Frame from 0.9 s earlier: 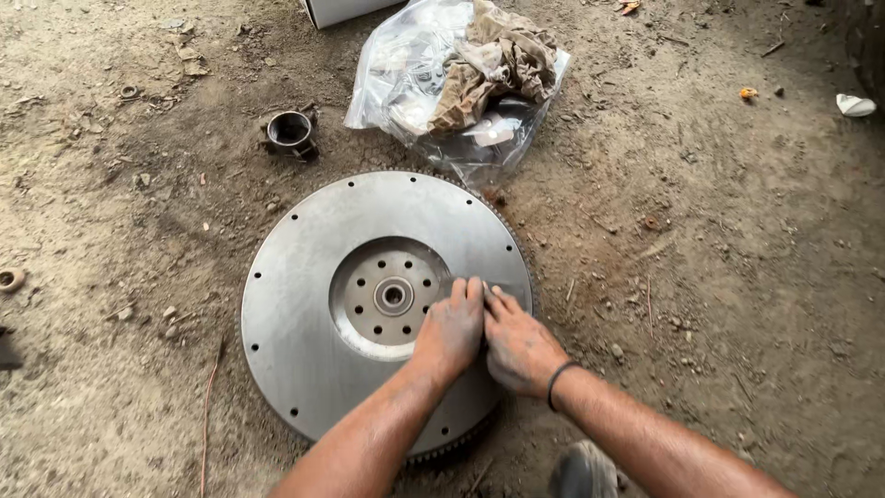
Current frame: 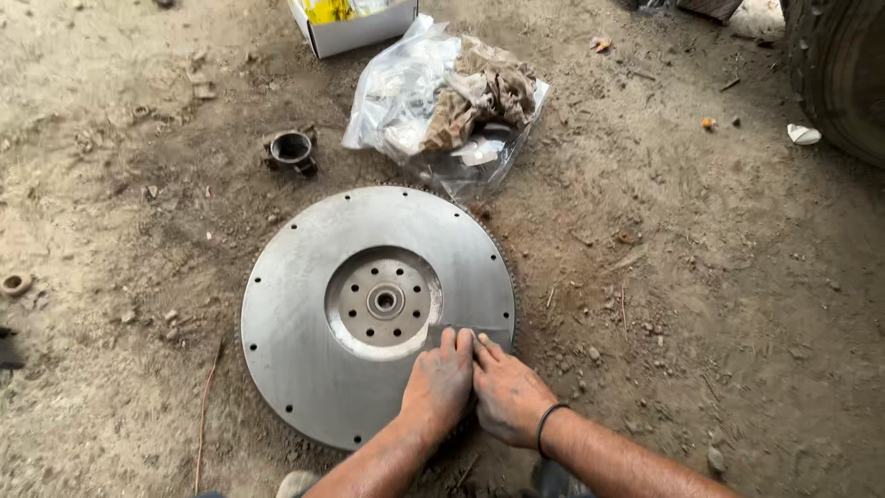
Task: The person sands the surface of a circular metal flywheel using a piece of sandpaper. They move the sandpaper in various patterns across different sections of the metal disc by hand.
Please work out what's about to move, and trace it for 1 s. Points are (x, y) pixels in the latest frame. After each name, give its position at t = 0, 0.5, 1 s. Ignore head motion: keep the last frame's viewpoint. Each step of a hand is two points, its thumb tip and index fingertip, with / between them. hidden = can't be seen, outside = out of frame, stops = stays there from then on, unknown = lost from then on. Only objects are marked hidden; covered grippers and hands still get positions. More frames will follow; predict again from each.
gray sandpaper piece: (467, 338) (462, 245) (473, 320)
left hand: (459, 369)/(461, 342) (457, 260)/(455, 244) (466, 345)/(467, 321)
right hand: (485, 397)/(478, 354) (479, 289)/(467, 261) (494, 375)/(485, 334)

